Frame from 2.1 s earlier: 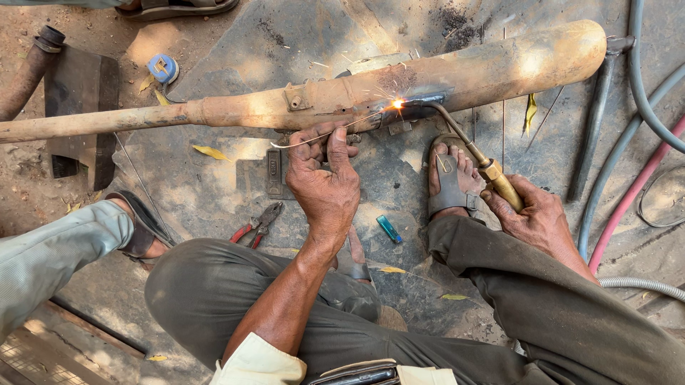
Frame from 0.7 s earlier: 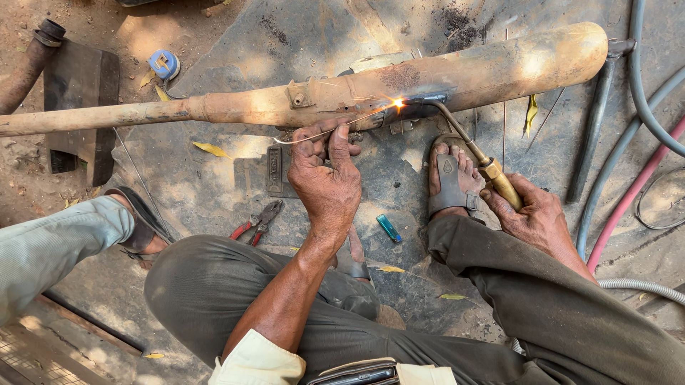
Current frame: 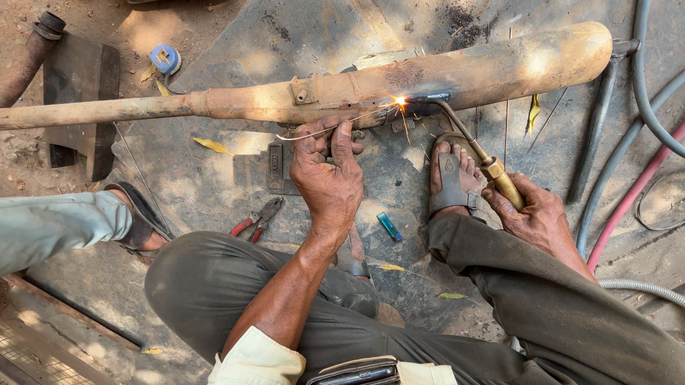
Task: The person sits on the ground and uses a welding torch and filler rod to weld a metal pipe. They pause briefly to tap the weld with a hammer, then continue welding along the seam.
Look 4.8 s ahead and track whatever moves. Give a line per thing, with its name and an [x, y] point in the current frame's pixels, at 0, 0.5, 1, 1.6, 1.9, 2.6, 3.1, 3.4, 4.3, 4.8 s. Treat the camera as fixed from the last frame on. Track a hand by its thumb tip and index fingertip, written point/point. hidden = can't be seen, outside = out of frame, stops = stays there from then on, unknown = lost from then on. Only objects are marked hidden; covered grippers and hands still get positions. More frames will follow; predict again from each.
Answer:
left hand: [345, 126]/[338, 120] [346, 126]/[340, 120] [345, 125]/[338, 121] [328, 140]/[318, 136] [323, 144]/[313, 139] [321, 143]/[312, 139] stops

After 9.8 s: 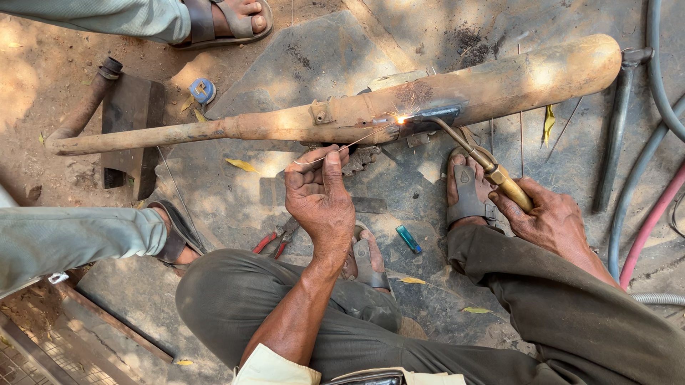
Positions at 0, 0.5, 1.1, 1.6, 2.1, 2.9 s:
brass gas welding torch: [490, 167] [490, 166] [489, 166] [490, 167] [490, 166] [594, 149]
thin metal filler rod: [345, 147] [344, 147] [344, 147] [344, 148] [345, 146] [258, 145]
left hand: [334, 157]/[326, 154] [335, 158]/[326, 154] [334, 158]/[326, 154] [335, 158]/[327, 154] [335, 157]/[327, 153] [286, 130]/[281, 130]
right hand: [493, 201]/[505, 197] [494, 200]/[506, 194] [493, 200]/[507, 198] [493, 200]/[507, 198] [498, 199]/[508, 189] [561, 214]/[594, 157]

